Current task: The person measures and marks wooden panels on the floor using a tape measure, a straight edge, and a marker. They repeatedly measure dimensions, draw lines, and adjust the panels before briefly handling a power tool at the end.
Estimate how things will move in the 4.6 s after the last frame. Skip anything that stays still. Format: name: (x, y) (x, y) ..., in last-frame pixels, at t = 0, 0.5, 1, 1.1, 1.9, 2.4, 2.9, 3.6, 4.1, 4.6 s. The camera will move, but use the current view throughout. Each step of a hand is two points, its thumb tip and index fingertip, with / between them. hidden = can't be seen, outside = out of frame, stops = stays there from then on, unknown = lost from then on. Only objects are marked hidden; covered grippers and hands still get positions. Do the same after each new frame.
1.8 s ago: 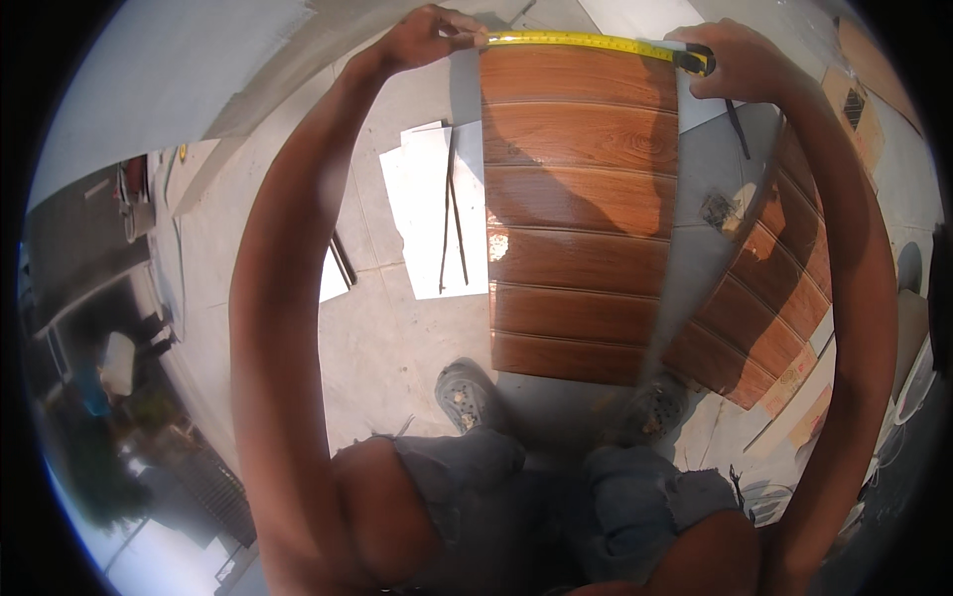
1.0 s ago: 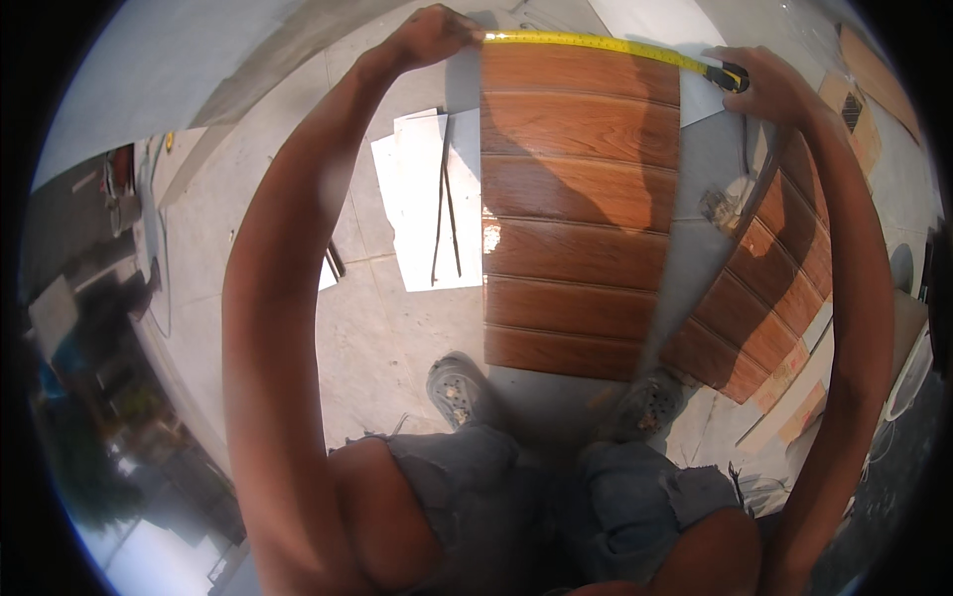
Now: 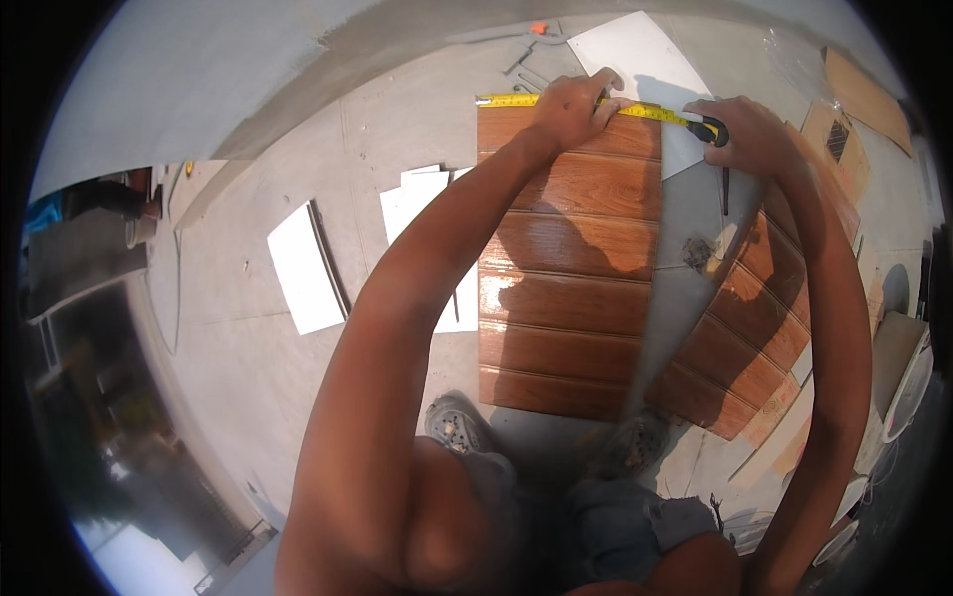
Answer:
left hand: (627, 104)/(610, 93) (623, 99)/(606, 92) (623, 100)/(606, 92) (622, 101)/(604, 92) (623, 98)/(604, 89) (601, 102)/(588, 86) stops
right hand: (717, 151)/(694, 106) (708, 147)/(703, 99) (696, 159)/(705, 110) (695, 158)/(704, 109) (695, 135)/(709, 100) (704, 96)/(695, 116) (693, 105)/(695, 131) (690, 103)/(697, 125) (689, 102)/(698, 125) (698, 97)/(699, 125)

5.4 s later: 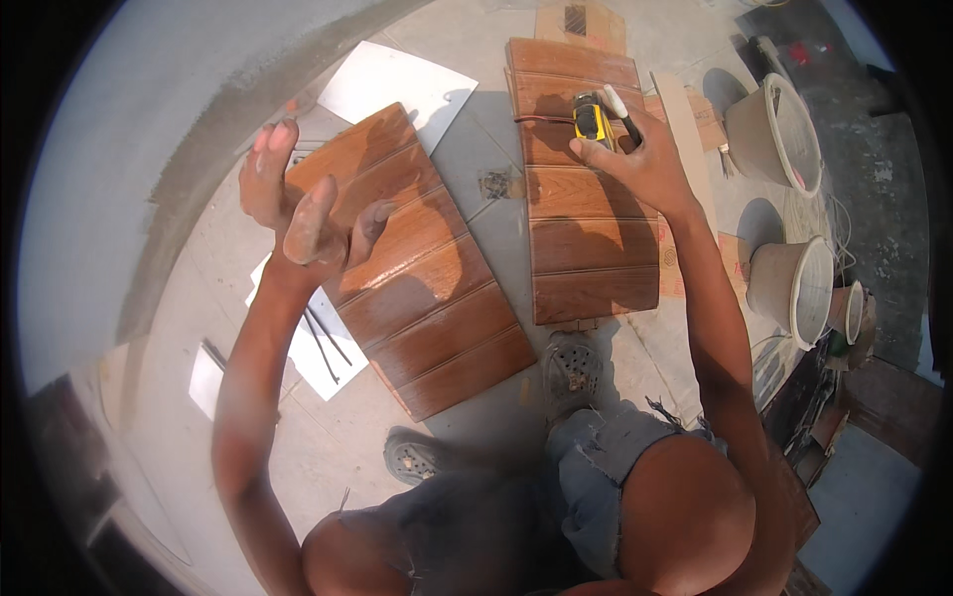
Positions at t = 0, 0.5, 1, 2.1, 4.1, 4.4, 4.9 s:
yellow and black tape measure: (593, 122) (672, 321) stops
black marker pen: (627, 122) (694, 286) (717, 229) (488, 255) (541, 369) stops
long beige straight edge strip: (682, 142) (693, 188) (707, 192) (436, 248) (444, 265) (444, 265) (462, 271)
white marker cap: (614, 100) (693, 272) (713, 214) (475, 238) (529, 355) (525, 351) (521, 352)
left hand: (380, 192)/(342, 172) (368, 373)/(382, 363) (442, 414)/(394, 392) (513, 374)/(493, 340) (498, 409)/(486, 409) (387, 364)/(378, 350) (363, 169)/(331, 137)
right hand: (579, 148)/(596, 107) (670, 286)/(693, 279) (694, 234)/(724, 227) (446, 292)/(493, 254) (536, 385)/(540, 381) stops

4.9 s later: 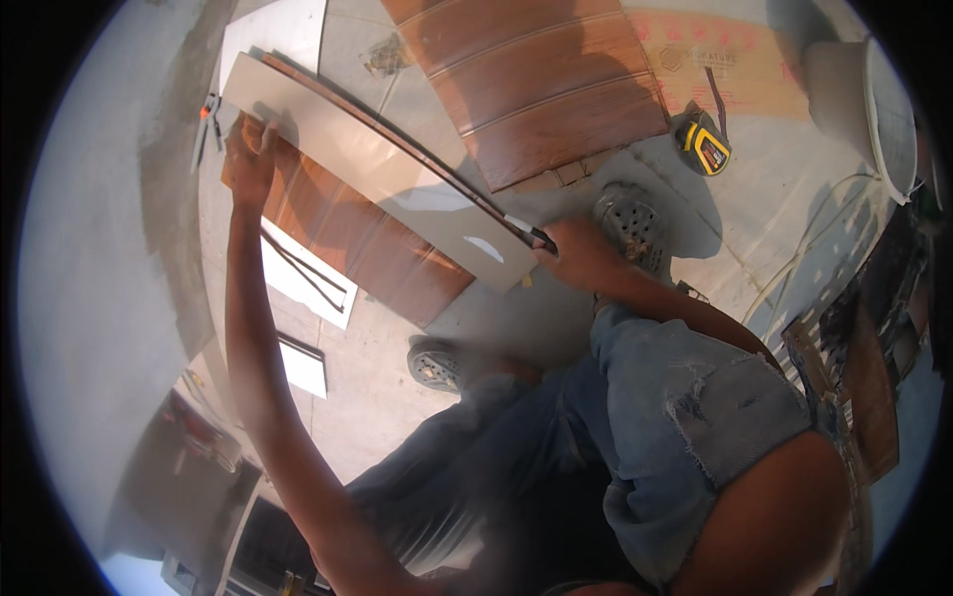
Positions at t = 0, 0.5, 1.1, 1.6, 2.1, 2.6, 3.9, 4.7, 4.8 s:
left hand: (275, 123)/(241, 116) (294, 99)/(242, 105) (284, 82)/(236, 93) (279, 83)/(242, 89) (264, 94)/(232, 97) (267, 94)/(238, 93) (263, 90)/(239, 89) (267, 98)/(253, 83) (292, 103)/(282, 81)

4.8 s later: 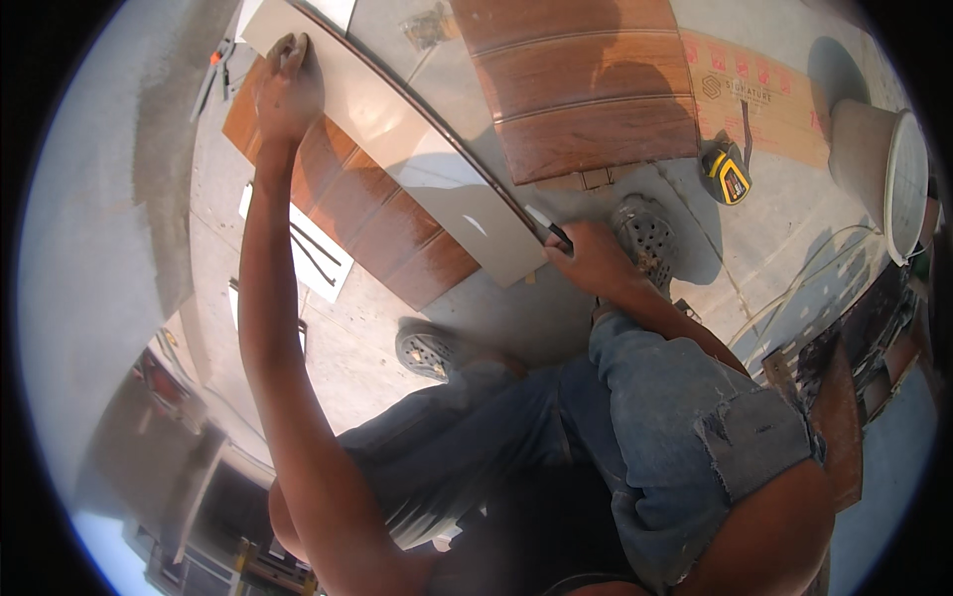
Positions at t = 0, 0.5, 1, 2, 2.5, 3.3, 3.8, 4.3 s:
black marker pen: (555, 229) (561, 231) outside outside outside (361, 20) (455, 108) (529, 204)
long beige straight edge strip: (399, 137) (404, 140) (384, 115) (390, 110) (392, 111) (400, 124) (407, 123) (419, 135)
white marker cap: (538, 215) (543, 218) outside outside outside (377, 4) (477, 105) (555, 216)
left hand: (312, 60)/(305, 35) (405, 168)/(329, 85) (413, 169)/(340, 85) (415, 155)/(357, 78) (416, 153)/(357, 79) (412, 158)/(349, 74) (413, 157)/(346, 68) (414, 162)/(362, 82)
right hand: (548, 250)/(556, 246) (553, 252)/(569, 247) outside outside outside (343, 36)/(355, 34) (431, 116)/(434, 109) (509, 203)/(510, 194)

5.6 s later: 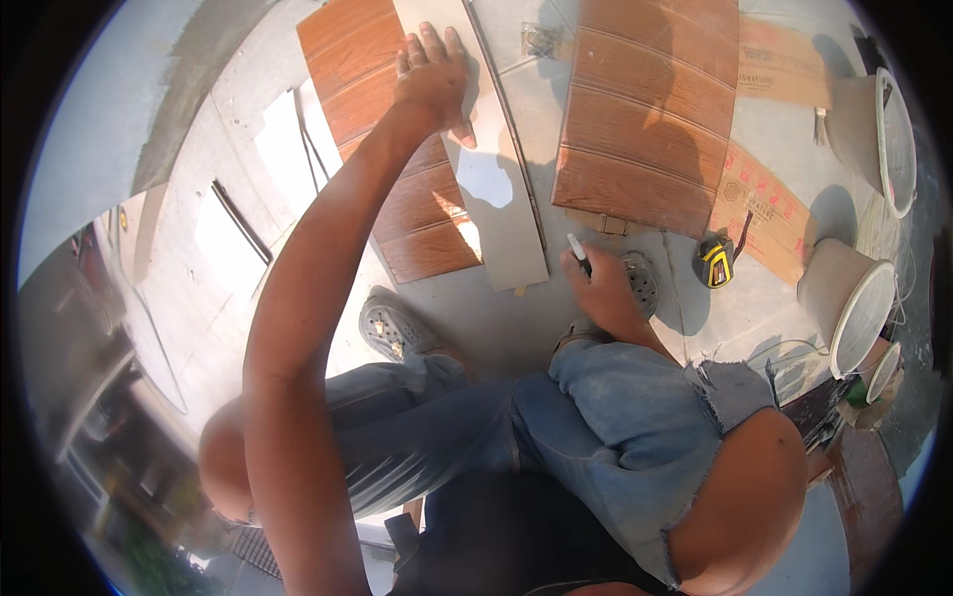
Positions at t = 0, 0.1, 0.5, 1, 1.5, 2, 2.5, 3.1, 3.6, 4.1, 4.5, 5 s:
black marker pen: (584, 262) (560, 260) (546, 270) (643, 290) (748, 286) (800, 309) (796, 229) (792, 223) (619, 248) (560, 298) (736, 320) (644, 247)
long beige straight edge strip: (479, 127) (472, 119) (468, 102) (565, 81) (721, 77) (833, 135) (803, 157) (791, 155) (827, 195) stops
white marker cap: (575, 246) (549, 248) (533, 260) (627, 275) (742, 269) (801, 294) (798, 219) (791, 208) (596, 229) (470, 283) (496, 281) (514, 268)
left hand: (464, 141)/(450, 32) (462, 143)/(449, 33) (491, 106)/(415, 67) (544, 42)/(475, 36) (777, 181)/(719, 142) (807, 217)/(797, 177) (636, 70)/(637, 47) (364, 285)/(372, 263) (461, 269)/(482, 216) (443, 296)/(421, 284) (462, 285)/(495, 312) (500, 273)/(511, 314)
right hand: (564, 258)/(574, 268) (539, 262)/(559, 269) (523, 284)/(539, 275) (620, 299)/(629, 254) (717, 264)/(797, 241) (772, 284)/(833, 280) (773, 219)/(799, 225) (769, 213)/(800, 210) (613, 255)/(596, 232) (555, 308)/(563, 295) (848, 313)/(840, 296) (712, 275)/(685, 241)

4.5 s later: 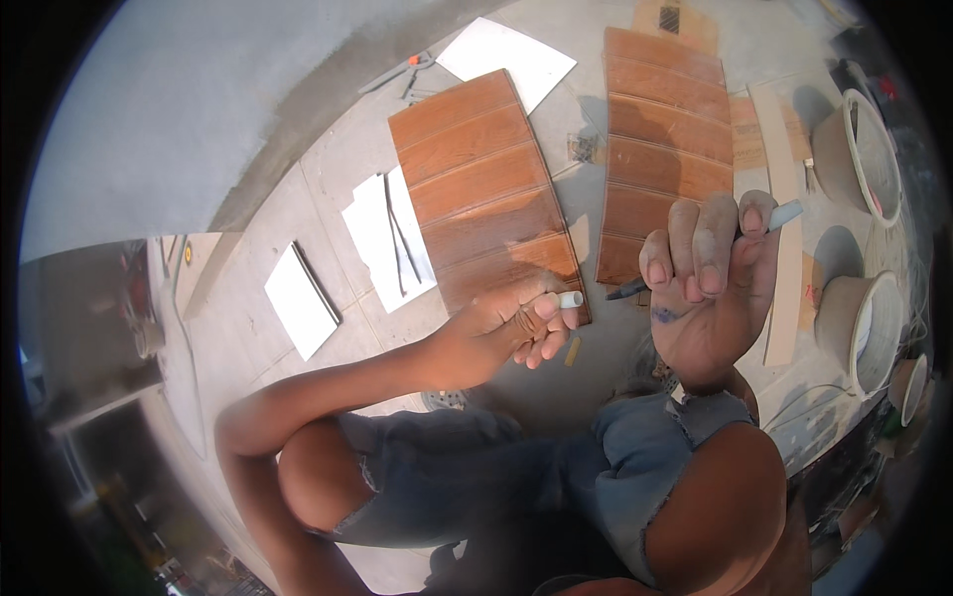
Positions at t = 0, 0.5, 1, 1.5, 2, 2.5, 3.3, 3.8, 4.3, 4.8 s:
black marker pen: (700, 255) (657, 254) (682, 267) hidden hidden hidden hidden hidden hidden hidden
left hand: (549, 296)/(566, 329) (573, 289)/(577, 330) (621, 298)/(620, 322) (298, 381)/(309, 349) (276, 352)/(278, 348) (235, 523)/(226, 485) (202, 522)/(210, 518) (124, 425)/(133, 422) (112, 380)/(121, 377) (116, 391)/(124, 389)
right hand: (761, 234)/(746, 223) (687, 244)/(670, 232) (750, 257)/(730, 218) (758, 226)/(763, 209) (684, 210)/(677, 165) (585, 500)/(610, 448) (161, 444)/(178, 448) (89, 300)/(99, 295) (127, 321)/(131, 319) (96, 319)/(104, 321)

